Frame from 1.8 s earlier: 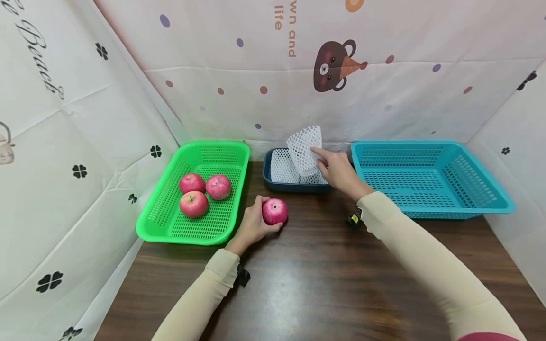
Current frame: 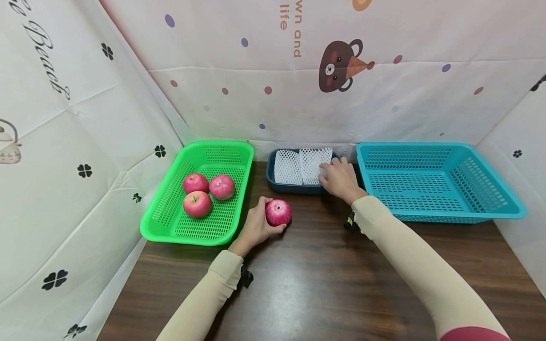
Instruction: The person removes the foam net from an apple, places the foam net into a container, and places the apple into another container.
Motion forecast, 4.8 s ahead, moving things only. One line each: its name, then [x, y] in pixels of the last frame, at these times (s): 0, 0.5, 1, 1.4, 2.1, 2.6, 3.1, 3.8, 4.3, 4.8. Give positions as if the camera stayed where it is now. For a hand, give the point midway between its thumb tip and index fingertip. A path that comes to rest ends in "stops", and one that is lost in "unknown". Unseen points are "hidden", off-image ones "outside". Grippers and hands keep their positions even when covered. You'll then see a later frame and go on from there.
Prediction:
red apple: [278, 213] [279, 213] [278, 213] [279, 213] [281, 212] [284, 211] [281, 200] [270, 189] [247, 181] [227, 184]
left hand: [280, 214] [280, 214] [280, 214] [280, 214] [283, 215] [284, 209] [282, 200] [272, 191] [251, 180] [226, 185]
right hand: [323, 170] [314, 167] [303, 175] [304, 176] [303, 180] [304, 184] [297, 189] [283, 192] [271, 189] unknown

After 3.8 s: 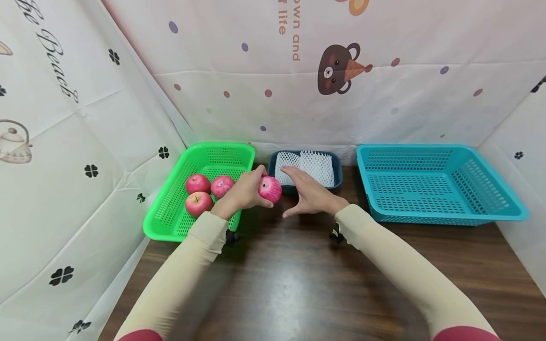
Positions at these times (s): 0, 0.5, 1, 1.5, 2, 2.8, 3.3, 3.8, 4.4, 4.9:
red apple: [270, 189] [247, 181] [227, 184] [222, 188] [224, 198] [226, 207] stops
left hand: [272, 192] [252, 180] [227, 186] [217, 192] [224, 200] [228, 209] [232, 211] [233, 211] [233, 210] [229, 200]
right hand: [283, 193] [270, 190] unknown

